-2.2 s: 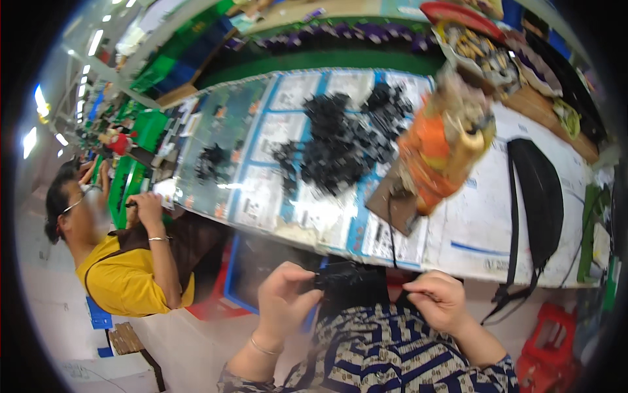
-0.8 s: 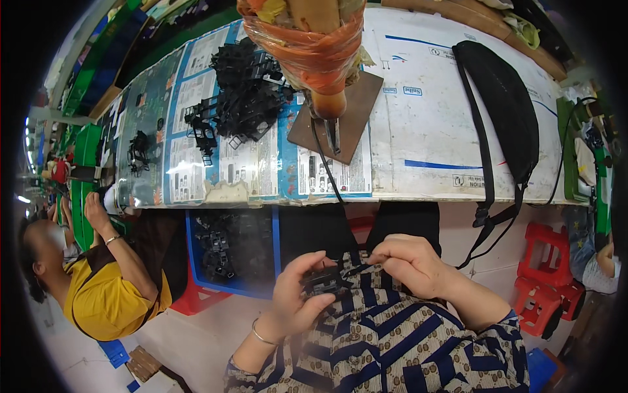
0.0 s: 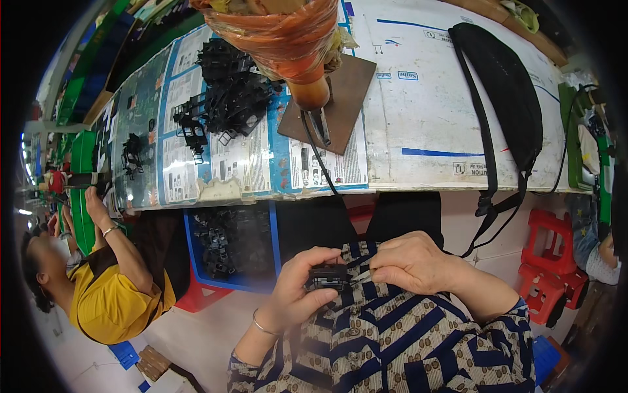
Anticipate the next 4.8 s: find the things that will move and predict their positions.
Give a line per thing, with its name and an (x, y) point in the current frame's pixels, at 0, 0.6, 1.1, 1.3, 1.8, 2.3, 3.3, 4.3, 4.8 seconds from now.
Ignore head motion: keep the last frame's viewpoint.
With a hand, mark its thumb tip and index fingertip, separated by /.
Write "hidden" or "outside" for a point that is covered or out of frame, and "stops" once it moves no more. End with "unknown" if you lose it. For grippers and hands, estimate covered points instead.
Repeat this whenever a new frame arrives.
black plastic frame part: (327, 277) (327, 277) (328, 277) (327, 277) (328, 275) (320, 260) (318, 266) (332, 276) (366, 270)
orange-handled snips: (367, 276) (368, 279) (371, 277) (370, 279) (368, 275) (370, 243) (343, 235) (357, 238) (384, 227)
left hand: (336, 295)/(334, 252) (337, 295)/(337, 252) (337, 295)/(336, 253) (337, 295)/(336, 253) (336, 294)/(336, 251) (338, 280)/(315, 233) (302, 272)/(312, 241) (333, 297)/(327, 260) (355, 284)/(349, 258)
right hand: (375, 279)/(380, 273) (376, 280)/(381, 275) (377, 278)/(376, 280) (375, 277)/(376, 285) (375, 271)/(378, 285) (352, 267)/(352, 258) (329, 260)/(336, 260) (348, 267)/(348, 266) (360, 251)/(356, 248)

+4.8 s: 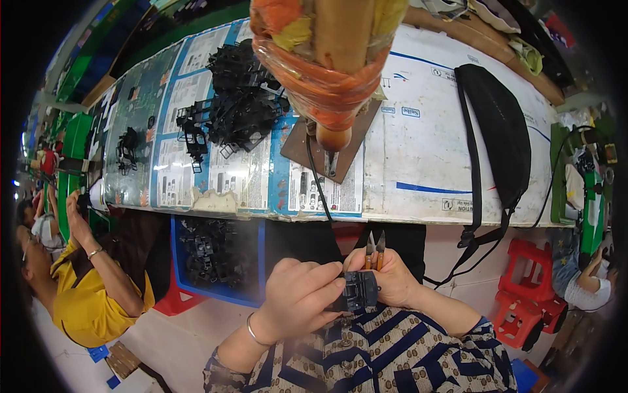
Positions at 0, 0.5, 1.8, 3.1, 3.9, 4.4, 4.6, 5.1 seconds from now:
black plastic frame part: (355, 292) (352, 273) (345, 241) (350, 267) (345, 243) hidden hidden hidden
orange-handled snips: (375, 253) (371, 237) (365, 202) (362, 226) hidden hidden hidden hidden
left hand: (344, 304)/(342, 281) (348, 297)/(340, 263) (339, 267)/(332, 228) (341, 293)/(344, 250) (335, 267)/(336, 231) (331, 244)/(326, 211) (327, 233)/(321, 203) (323, 228)/(317, 200)
right hand: (350, 274)/(346, 271) (351, 256)/(345, 255) (353, 213)/(337, 213) (345, 245)/(350, 251) (344, 225)/(334, 230) (358, 201)/(344, 198) (355, 192)/(346, 191) (353, 184)/(348, 187)

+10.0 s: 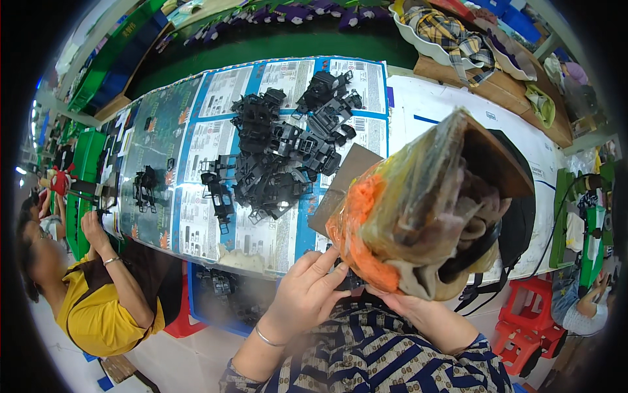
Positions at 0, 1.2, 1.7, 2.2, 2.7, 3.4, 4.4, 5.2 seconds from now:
black plastic frame part: (352, 284) (352, 287) (353, 296) (357, 302) (357, 311) (342, 323) (338, 317) (345, 314)
orange-handled snips: hidden hidden (382, 271) (384, 275) (383, 284) (371, 317) (383, 317) (375, 301)
left hand: (343, 293)/(344, 269) (343, 306)/(341, 283) (347, 313)/(343, 292) (351, 319)/(347, 298) (346, 323)/(344, 308) (343, 329)/(351, 297) (326, 327)/(330, 319) (334, 323)/(333, 306)
right hand: (378, 254)/(368, 255) (371, 272)/(365, 273) (372, 279)/(368, 281) (374, 284)/(372, 289) (372, 297)/(364, 294) (367, 328)/(362, 319) (370, 327)/(367, 318) (362, 314)/(358, 310)

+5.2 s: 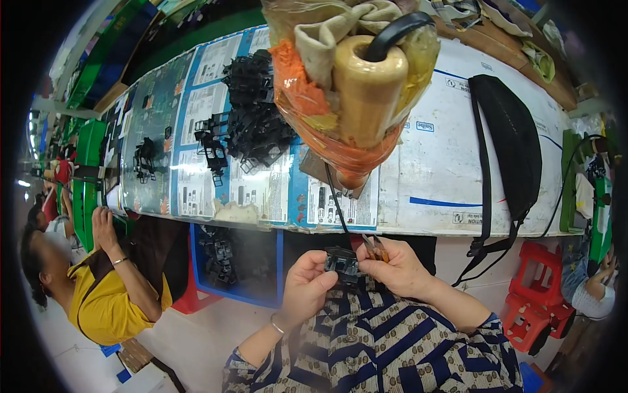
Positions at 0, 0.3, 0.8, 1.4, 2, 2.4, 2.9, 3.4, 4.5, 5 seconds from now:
black plastic frame part: (342, 264) (343, 265) (333, 236) (333, 218) (334, 213) (334, 211) (334, 212) (333, 212) (330, 230) (330, 248)
orange-handled snips: (375, 250) (373, 252) (369, 220) (371, 203) (373, 198) (373, 196) (373, 197) (374, 198) (369, 222) (370, 240)
left hand: (332, 275)/(330, 256) (337, 275)/(337, 254) (332, 241)/(330, 226) (329, 217)/(323, 203) (332, 214)/(326, 198) (333, 212)/(327, 196) (332, 214)/(327, 197) (331, 213)/(326, 196) (328, 240)/(324, 226) (329, 259)/(320, 242)
right hand: (361, 264)/(357, 260) (360, 267)/(363, 267) (359, 239)/(347, 228) (352, 222)/(344, 202) (354, 217)/(344, 199) (355, 216)/(345, 198) (354, 217)/(346, 198) (353, 217)/(346, 200) (350, 244)/(340, 224) (348, 262)/(343, 237)

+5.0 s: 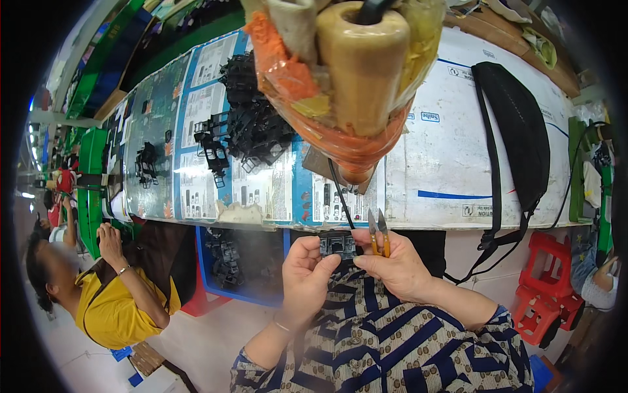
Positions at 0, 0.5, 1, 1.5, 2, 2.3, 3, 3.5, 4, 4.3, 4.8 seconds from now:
black plastic frame part: (338, 247) (341, 249) (349, 252) (350, 251) (350, 261) (340, 273) (219, 261) hidden hidden hidden hidden
orange-handled snips: (379, 237) (381, 240) (386, 241) (387, 241) (389, 246) (385, 250) (385, 248) (380, 249) (372, 251) (377, 251) (376, 245)
black plastic frame part: (216, 161) (216, 161) (216, 161) (216, 161) (216, 161) (216, 161) (216, 161) (216, 161) (216, 161) (203, 160) (301, 251)
left hand: (336, 257)/(327, 240) (339, 260)/(332, 242) (348, 265)/(338, 245) (349, 265)/(338, 240) (348, 271)/(334, 240) (333, 283)/(320, 252) (216, 270)/(207, 263) (215, 259)/(207, 254) (222, 182)/(196, 168) (213, 175)/(204, 168) (299, 279)/(291, 266)
right hand: (357, 260)/(350, 234) (360, 264)/(353, 239) (369, 265)/(361, 239) (370, 264)/(361, 238) (370, 267)/(359, 239) (368, 273)/(356, 243) (374, 267)/(363, 249) (370, 265)/(361, 250) (362, 270)/(353, 259) (366, 269)/(357, 258) (360, 257)/(351, 248)

